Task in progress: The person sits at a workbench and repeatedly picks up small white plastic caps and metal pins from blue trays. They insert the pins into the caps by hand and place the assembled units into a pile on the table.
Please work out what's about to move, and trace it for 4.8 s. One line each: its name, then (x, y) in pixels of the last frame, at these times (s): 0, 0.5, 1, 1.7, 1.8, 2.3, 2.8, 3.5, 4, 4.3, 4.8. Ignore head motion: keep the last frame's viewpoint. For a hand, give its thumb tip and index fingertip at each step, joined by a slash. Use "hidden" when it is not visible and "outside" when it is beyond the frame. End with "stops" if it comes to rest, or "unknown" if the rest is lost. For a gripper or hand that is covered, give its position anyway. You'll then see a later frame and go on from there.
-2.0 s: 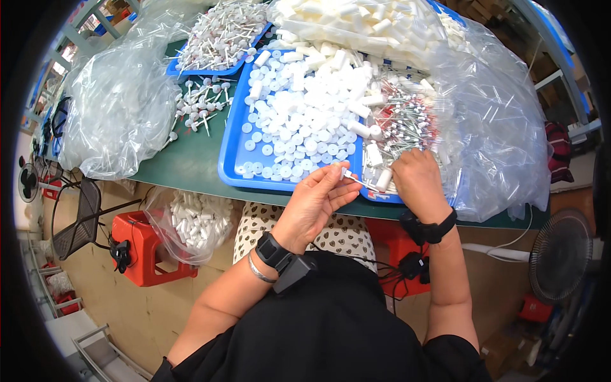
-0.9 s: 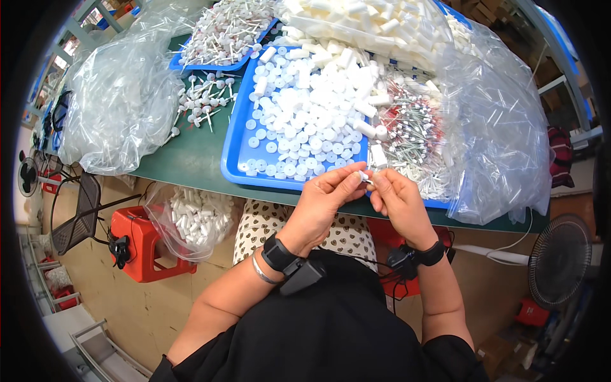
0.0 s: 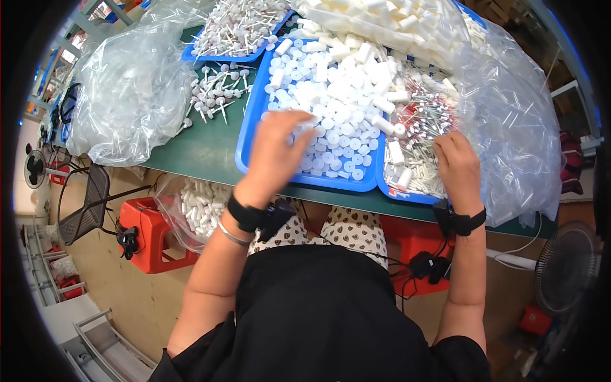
metal pin with white head: hidden (459, 150) (420, 171) (417, 177) (418, 178) (397, 189) (382, 184) (376, 177) (372, 165) (382, 167) (376, 166)
round white plastic cap: hidden hidden (372, 173) (374, 177) (375, 178) (376, 182) (375, 180) (363, 167) (356, 156) (364, 158) (356, 157)
left hand: (304, 131)/(304, 113) (336, 145)/(340, 132) (361, 170)/(374, 168) (364, 172)/(375, 169) (364, 173)/(375, 170) (366, 177)/(377, 173) (367, 180)/(377, 178) (355, 164)/(364, 159) (347, 154)/(358, 148) (355, 154)/(366, 149) (348, 154)/(359, 150)
right hand: (441, 147)/(442, 143) (457, 151)/(454, 144) (419, 173)/(418, 166) (410, 179)/(412, 171) (411, 179)/(413, 171) (395, 191)/(399, 184) (388, 186)/(382, 195) (420, 170)/(425, 172) (414, 178)/(418, 175) (410, 181)/(412, 179) (404, 180)/(409, 176)

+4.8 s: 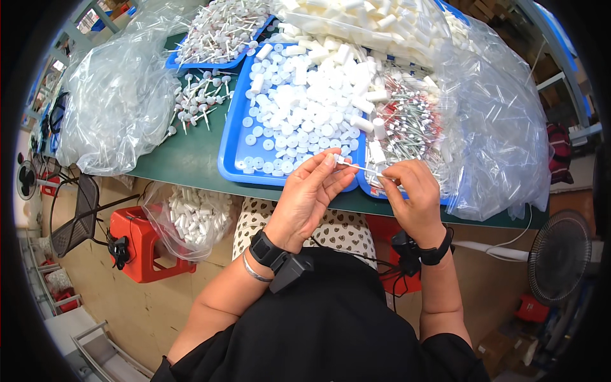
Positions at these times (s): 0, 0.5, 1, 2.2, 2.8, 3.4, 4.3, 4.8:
metal pin with white head: hidden hidden hidden hidden (367, 183) (361, 181) (359, 185) (361, 171)
round white plastic cap: hidden hidden hidden hidden (338, 170) (353, 178) (344, 170) (342, 161)
left hand: (328, 155)/(340, 151) (329, 158)/(342, 153) (328, 159)/(335, 146) (311, 137)/(311, 124) (327, 164)/(339, 161) (343, 177)/(355, 175) (334, 167)/(347, 163) (332, 157)/(344, 150)
right hand: (386, 179)/(390, 175) (378, 179)/(383, 174) (372, 167)/(368, 171) (396, 160)/(396, 156) (372, 190)/(376, 187) (363, 191)/(368, 189) (403, 167)/(406, 169) (390, 185)/(394, 181)

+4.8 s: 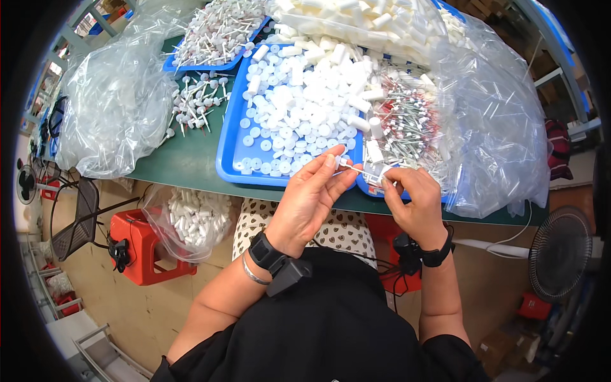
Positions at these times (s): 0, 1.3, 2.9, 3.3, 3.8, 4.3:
metal pin with white head: (358, 170) (294, 137) hidden hidden hidden hidden
round white plastic cap: (339, 160) (282, 132) hidden hidden hidden hidden
metal pin with white head: hidden hidden (402, 152) (371, 171) (366, 175) (365, 174)
round white plastic cap: hidden hidden hidden (331, 148) (341, 161) (342, 166)
left hand: (329, 157)/(341, 150) (274, 133)/(281, 121) (318, 150)/(318, 140) (328, 145)/(328, 146) (331, 155)/(341, 153) (336, 161)/(346, 160)
right hand: (388, 183)/(391, 180) (372, 166)/(371, 160) (397, 155)/(399, 150) (373, 175)/(377, 175) (372, 182)/(377, 183) (373, 183)/(377, 176)

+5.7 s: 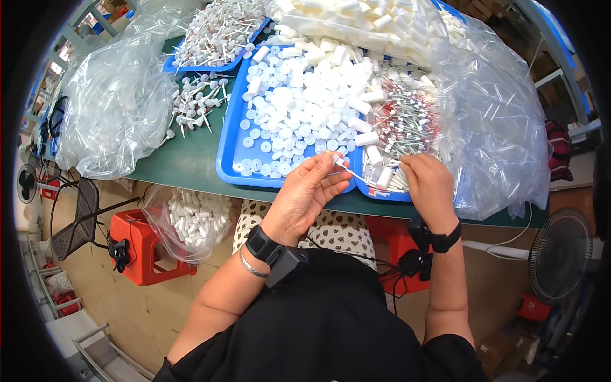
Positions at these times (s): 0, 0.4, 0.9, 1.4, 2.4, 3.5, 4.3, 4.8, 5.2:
round white plastic cap: (337, 159) (337, 162) (344, 158) (341, 159) (351, 171) hidden hidden hidden hidden
metal pin with white head: hidden hidden hidden hidden hidden hidden (425, 130) (429, 145) (394, 161)
left hand: (326, 154)/(340, 156) (330, 157)/(342, 158) (334, 156)/(346, 154) (329, 155)/(342, 155) (344, 173)/(353, 165) (322, 167)/(323, 157) (328, 159)/(324, 152) (333, 146)/(337, 143) (342, 165)/(347, 166)
right hand: (407, 166)/(406, 162) (404, 166)/(404, 166) (389, 180)/(391, 176) (389, 176)/(392, 171) (366, 182)/(368, 176) (391, 153)/(392, 151) (422, 139)/(425, 128) (427, 145)/(422, 140) (394, 163)/(390, 156)

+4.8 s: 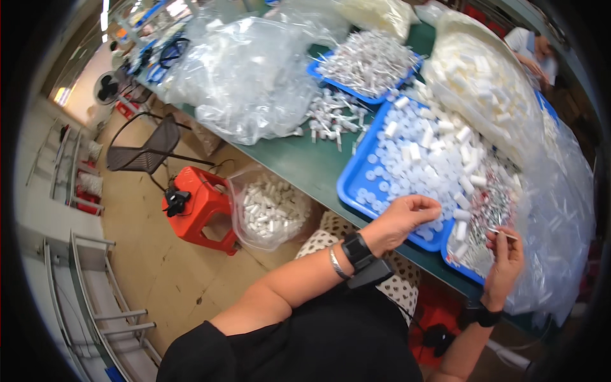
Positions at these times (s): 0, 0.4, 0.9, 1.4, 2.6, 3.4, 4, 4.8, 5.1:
metal pin with white head: (502, 233) (476, 237) (472, 241) (449, 242) (447, 250) (441, 233) (449, 233) (387, 137) hidden
round white plastic cap: hidden (439, 233) (440, 232) (442, 239) (445, 247) (434, 221) (439, 222) (381, 134) hidden
left hand: (435, 208)/(437, 206) (436, 225)/(437, 228) (436, 223)/(440, 227) (439, 230)/(444, 232) (443, 243)/(448, 246) (431, 215)/(436, 216) (436, 216)/(442, 216) (381, 140)/(378, 130) (399, 171)/(399, 152)
right hand: (500, 233)/(498, 227) (475, 238)/(474, 232) (470, 242)/(469, 236) (456, 247)/(458, 244) (447, 255)/(442, 257) (471, 251)/(474, 251) (464, 249)/(465, 245) (477, 228)/(482, 236) (476, 230)/(478, 237)

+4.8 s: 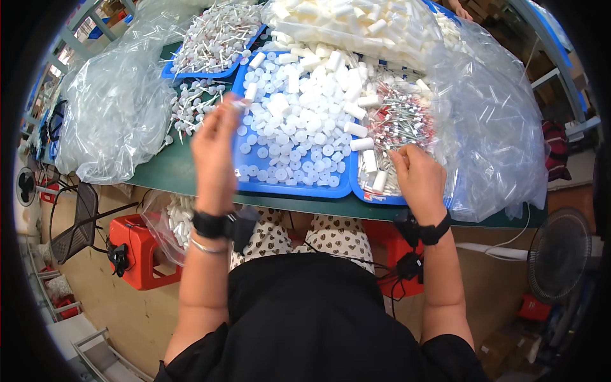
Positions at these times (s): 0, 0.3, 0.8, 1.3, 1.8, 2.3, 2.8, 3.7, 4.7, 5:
metal pin with white head: hidden hidden (386, 169) (366, 181) (363, 182) (364, 183) (362, 183) (349, 176) (347, 173) (358, 169)
round white plastic cap: hidden hidden hidden (336, 177) (342, 175) (342, 174) (357, 180) (333, 166) (331, 164) (339, 161)
left hand: (235, 110)/(234, 100) (272, 132)/(264, 112) (330, 157)/(330, 150) (328, 164)/(344, 166) (334, 169)/(346, 165) (335, 168)/(347, 166) (348, 181)/(361, 180) (324, 162)/(336, 160) (322, 160)/(335, 159) (330, 158)/(342, 155)
right hand: (393, 153)/(403, 159) (395, 155)/(401, 160) (393, 167)/(397, 165) (375, 188)/(378, 182) (372, 189)/(374, 184) (372, 190)/(377, 188) (362, 192)/(366, 193) (397, 182)/(397, 184) (393, 170)/(396, 168) (385, 178)/(387, 174)

